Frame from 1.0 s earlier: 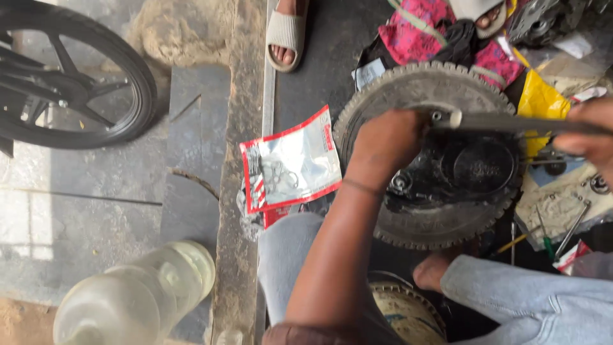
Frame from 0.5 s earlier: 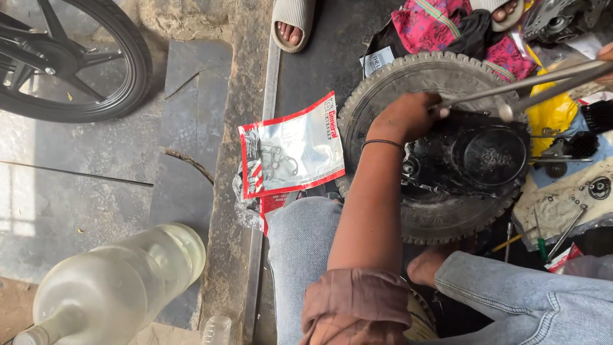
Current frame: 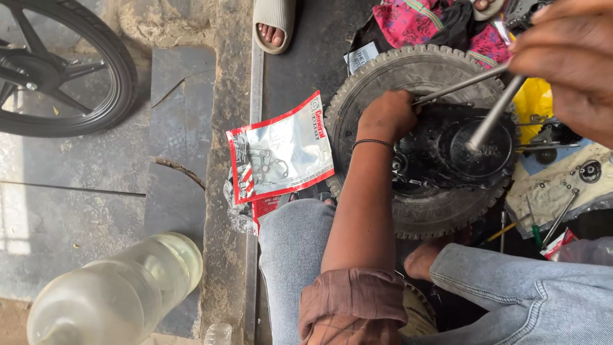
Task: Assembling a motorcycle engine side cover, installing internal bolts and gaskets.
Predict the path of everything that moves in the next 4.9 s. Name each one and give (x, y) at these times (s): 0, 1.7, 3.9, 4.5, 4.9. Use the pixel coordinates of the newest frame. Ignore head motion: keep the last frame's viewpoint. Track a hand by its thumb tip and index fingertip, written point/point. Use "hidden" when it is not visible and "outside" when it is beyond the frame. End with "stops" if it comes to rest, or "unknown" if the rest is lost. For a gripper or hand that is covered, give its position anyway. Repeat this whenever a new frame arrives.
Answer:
metal T-handle socket wrench: (493, 77) (489, 49) (494, 59) (482, 64) (474, 47)
left hand: (417, 108)/(411, 107) (483, 59)/(483, 38) (480, 63)/(474, 49) (476, 76)/(479, 50) (483, 75)/(481, 46)
right hand: (546, 50)/(519, 56) (547, 63)/(479, 1) (526, 49)/(491, 17) (516, 71)/(554, 28) (496, 73)/(547, 33)

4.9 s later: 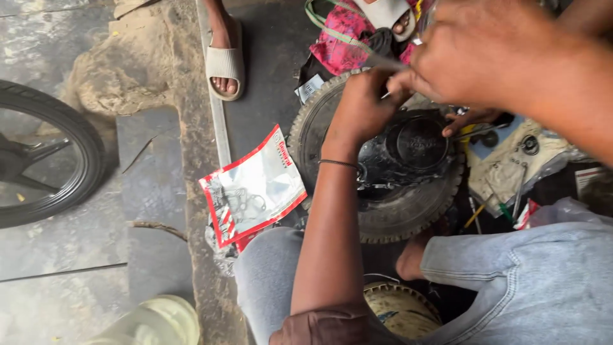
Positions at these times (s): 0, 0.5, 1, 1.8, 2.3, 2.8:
metal T-handle socket wrench: (395, 69) (396, 90) (406, 80) (399, 73) (389, 79) (398, 97)
left hand: (409, 88)/(402, 66) (411, 87)/(401, 74) (407, 84)/(397, 69) (419, 85)/(406, 73) (411, 93)/(407, 76) (381, 115)/(366, 114)
right hand: (414, 88)/(441, 52) (430, 95)/(430, 70) (411, 90)/(422, 72) (437, 80)/(400, 37) (436, 119)/(384, 92) (420, 89)/(386, 68)

